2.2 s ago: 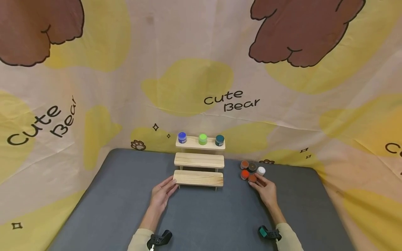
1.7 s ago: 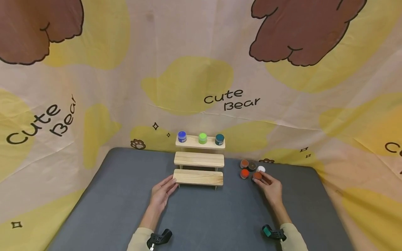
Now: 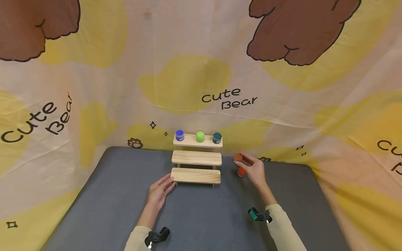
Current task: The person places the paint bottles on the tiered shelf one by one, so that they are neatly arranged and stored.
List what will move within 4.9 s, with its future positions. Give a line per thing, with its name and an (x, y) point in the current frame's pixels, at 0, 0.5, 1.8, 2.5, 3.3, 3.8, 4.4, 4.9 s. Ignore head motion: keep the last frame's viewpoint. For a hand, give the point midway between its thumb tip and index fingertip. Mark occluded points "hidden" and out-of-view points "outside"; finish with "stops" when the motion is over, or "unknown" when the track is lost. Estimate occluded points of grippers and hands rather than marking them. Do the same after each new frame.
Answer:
reddish-brown paint bottle: (238, 158) (231, 154) (203, 157) (194, 157) (181, 154) stops
right hand: (235, 157) (228, 154) (200, 157) (191, 156) (177, 153) (175, 153) (190, 156) (210, 157)

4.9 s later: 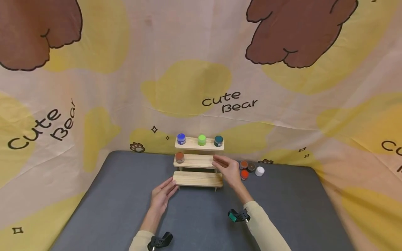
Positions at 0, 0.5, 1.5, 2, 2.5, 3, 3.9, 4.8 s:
dark brown paint bottle: (251, 167) (251, 167) (251, 167) (251, 165) (252, 166) (252, 161) (234, 160) (212, 161)
right hand: (211, 160) (228, 159) (248, 163) (248, 165) (249, 165) (250, 160) (230, 160) (208, 159)

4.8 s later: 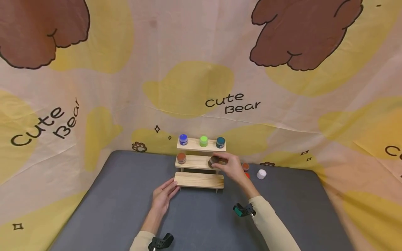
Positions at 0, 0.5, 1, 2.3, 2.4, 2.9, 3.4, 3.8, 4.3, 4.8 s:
dark brown paint bottle: (214, 162) (205, 161) stops
right hand: (210, 160) (201, 159) (199, 159) (210, 157) (212, 158) (229, 160) (241, 161) (243, 164) stops

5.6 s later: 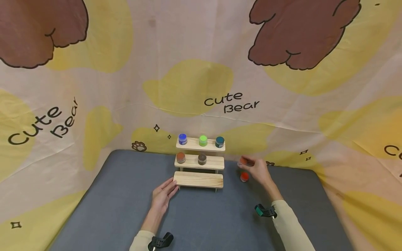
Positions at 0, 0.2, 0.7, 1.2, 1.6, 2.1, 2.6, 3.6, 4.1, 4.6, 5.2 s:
reddish-brown paint bottle: (242, 162) (239, 161) (231, 160) (224, 160) (220, 160) stops
right hand: (238, 161) (235, 160) (227, 160) (220, 159) (217, 159) (216, 158) (223, 157) (242, 170) (242, 175) stops

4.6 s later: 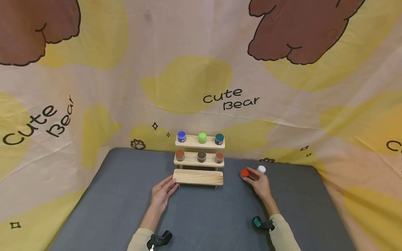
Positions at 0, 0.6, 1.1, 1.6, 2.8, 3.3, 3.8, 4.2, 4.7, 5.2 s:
bright red paint bottle: (244, 174) (242, 174) (237, 171) (229, 173) (204, 178) (199, 176) (191, 175) stops
right hand: (243, 173) (240, 174) (234, 171) (226, 173) (200, 177) (195, 176) (186, 175) (188, 174) (207, 174) (228, 172)

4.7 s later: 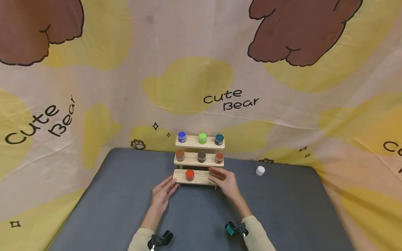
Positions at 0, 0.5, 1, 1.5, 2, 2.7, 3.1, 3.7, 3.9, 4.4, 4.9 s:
white paint bottle: (260, 171) (260, 171) (260, 170) (260, 170) (259, 171) (254, 176) (249, 175) (240, 175) (238, 174) (228, 174) (217, 175)
right hand: (207, 174) (228, 172) (248, 166) (259, 167) (257, 170) (252, 174) (246, 175) (237, 174) (235, 173) (225, 173) (213, 174)

